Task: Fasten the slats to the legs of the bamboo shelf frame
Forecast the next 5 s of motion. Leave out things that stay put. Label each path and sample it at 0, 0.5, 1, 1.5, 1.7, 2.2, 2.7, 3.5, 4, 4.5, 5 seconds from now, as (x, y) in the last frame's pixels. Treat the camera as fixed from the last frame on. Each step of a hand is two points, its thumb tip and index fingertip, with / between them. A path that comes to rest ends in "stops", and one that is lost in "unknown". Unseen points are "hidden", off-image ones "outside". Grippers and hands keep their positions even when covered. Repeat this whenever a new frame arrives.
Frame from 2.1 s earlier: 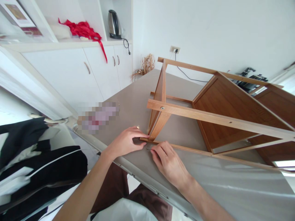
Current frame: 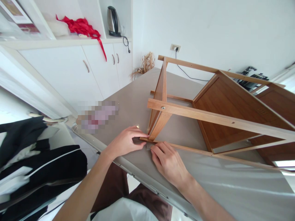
right hand: (155, 151)/(151, 153) (154, 151)/(150, 150) (153, 149)/(149, 146) (152, 150)/(147, 148) (151, 154)/(146, 152) (152, 152)/(147, 150) (153, 151)/(147, 147) (151, 150)/(144, 144) (151, 152)/(143, 145) (154, 149)/(148, 148) (155, 149)/(151, 149)

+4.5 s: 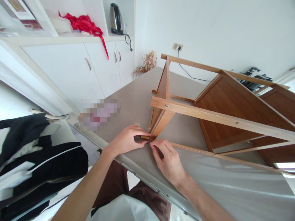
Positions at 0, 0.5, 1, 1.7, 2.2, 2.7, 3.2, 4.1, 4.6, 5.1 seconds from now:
right hand: (155, 148)/(150, 146) (156, 147)/(152, 147) (157, 149)/(155, 152) (158, 150)/(154, 150) (156, 149)/(153, 149) (155, 149)/(151, 148) (154, 148)/(150, 145) (157, 149)/(156, 153) (157, 149)/(155, 152) (158, 150)/(154, 150)

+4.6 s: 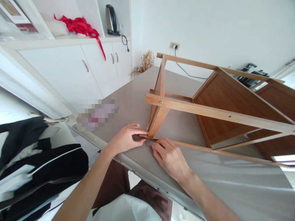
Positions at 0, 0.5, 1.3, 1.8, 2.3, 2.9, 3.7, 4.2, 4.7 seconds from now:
right hand: (155, 147)/(153, 150) (157, 148)/(153, 148) (155, 147)/(152, 146) (154, 145)/(151, 146) (153, 147)/(147, 143) (156, 145)/(153, 146) (158, 148)/(154, 148) (155, 149)/(154, 151) (156, 147)/(153, 147)

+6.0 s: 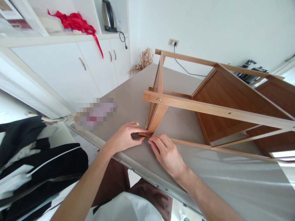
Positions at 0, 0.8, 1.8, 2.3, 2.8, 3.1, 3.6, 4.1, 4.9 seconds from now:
right hand: (152, 143)/(148, 142) (156, 144)/(152, 145) (152, 143)/(149, 141) (153, 144)/(152, 145) (155, 147)/(152, 149) (155, 144)/(152, 144) (153, 143)/(152, 143) (154, 144)/(153, 147) (154, 144)/(151, 144)

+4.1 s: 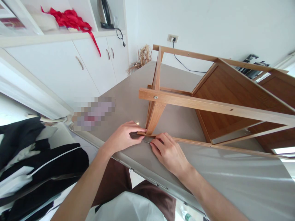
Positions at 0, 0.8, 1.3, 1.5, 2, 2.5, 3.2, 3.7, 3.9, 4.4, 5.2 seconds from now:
right hand: (153, 144)/(153, 146) (154, 143)/(150, 144) (152, 142)/(149, 142) (152, 145)/(148, 142) (151, 144)/(148, 144) (152, 143)/(149, 143) (154, 143)/(152, 146) (156, 144)/(152, 146) (155, 146)/(151, 146) (154, 142)/(151, 143) (152, 141)/(149, 142)

